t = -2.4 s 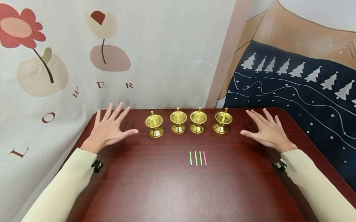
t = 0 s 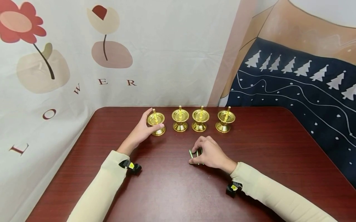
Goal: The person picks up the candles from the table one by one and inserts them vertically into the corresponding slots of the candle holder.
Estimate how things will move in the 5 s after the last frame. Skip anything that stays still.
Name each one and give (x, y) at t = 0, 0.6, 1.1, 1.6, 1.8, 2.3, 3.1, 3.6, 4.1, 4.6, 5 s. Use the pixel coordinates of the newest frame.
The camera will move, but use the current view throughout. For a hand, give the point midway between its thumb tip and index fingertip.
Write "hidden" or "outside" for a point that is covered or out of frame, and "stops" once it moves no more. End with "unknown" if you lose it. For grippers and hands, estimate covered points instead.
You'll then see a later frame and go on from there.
green candle: (191, 155) (190, 157) (189, 157) (189, 157) (189, 157) (188, 156) (183, 146) (177, 138) (169, 131) (163, 123) (158, 116)
right hand: (186, 159) (185, 160) (185, 159) (185, 158) (186, 158) (187, 157) (181, 149) (174, 141) (165, 134) (159, 128) (154, 119)

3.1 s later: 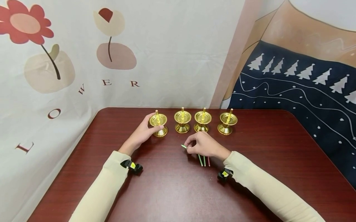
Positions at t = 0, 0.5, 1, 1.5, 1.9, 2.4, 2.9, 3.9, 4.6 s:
green candle: (185, 147) (179, 139) (171, 132) (165, 124) (160, 117) (159, 105) (157, 104) stops
right hand: (183, 150) (176, 142) (167, 135) (161, 128) (156, 120) (153, 109) (151, 107) (152, 108) (165, 119)

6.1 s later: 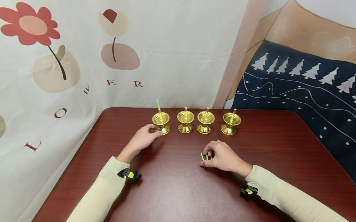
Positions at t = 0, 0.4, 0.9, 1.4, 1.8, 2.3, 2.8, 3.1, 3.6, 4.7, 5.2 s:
green candle: (202, 157) (199, 159) (197, 162) (197, 162) (197, 162) (197, 163) (195, 152) (193, 143) (191, 128) (187, 103) (186, 104)
left hand: (155, 130) (171, 133) (178, 128) (179, 123) stops
right hand: (198, 161) (197, 163) (195, 165) (196, 166) (197, 165) (198, 164) (196, 155) (193, 147) (189, 133) (182, 108) (181, 108)

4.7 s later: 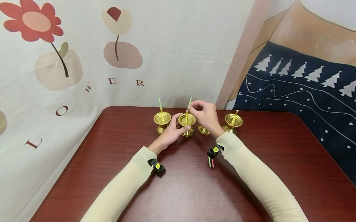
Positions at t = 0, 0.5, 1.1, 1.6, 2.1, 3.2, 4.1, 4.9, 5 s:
green candle: (160, 103) (160, 103) (160, 103) (160, 103) (159, 103) (153, 102) stops
green candle: (190, 104) (188, 104) (188, 104) (188, 105) (185, 105) (179, 103) stops
gold candle holder: (187, 123) (187, 123) (187, 123) (187, 124) (185, 123) (179, 121) stops
left hand: (181, 121) (181, 120) (181, 120) (181, 121) (179, 119) (173, 118) (184, 135) (199, 120) (199, 119)
right hand: (184, 108) (183, 108) (183, 108) (183, 109) (190, 117) (206, 158) (203, 163) stops

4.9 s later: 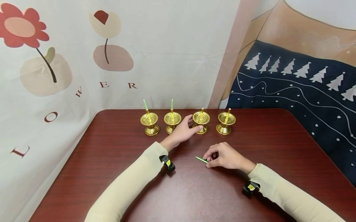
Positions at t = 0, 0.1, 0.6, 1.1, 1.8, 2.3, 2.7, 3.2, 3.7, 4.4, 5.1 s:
green candle: (202, 160) (202, 160) (201, 161) (203, 152) (207, 124) (204, 107) (200, 104) stops
right hand: (200, 164) (201, 164) (202, 163) (204, 155) (204, 128) (199, 112) (195, 108) stops

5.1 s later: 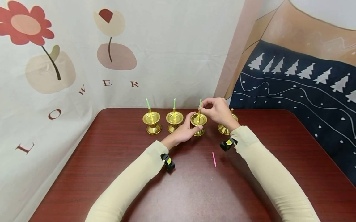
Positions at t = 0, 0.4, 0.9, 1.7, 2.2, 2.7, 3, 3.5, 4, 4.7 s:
left hand: (194, 119) (193, 119) (193, 119) (193, 119) (193, 118) (193, 116) (193, 116) (192, 122) (210, 133) (219, 119)
right hand: (196, 109) (196, 109) (196, 110) (195, 107) (196, 116) (206, 141) (209, 156) (212, 162) (213, 162) (216, 161)

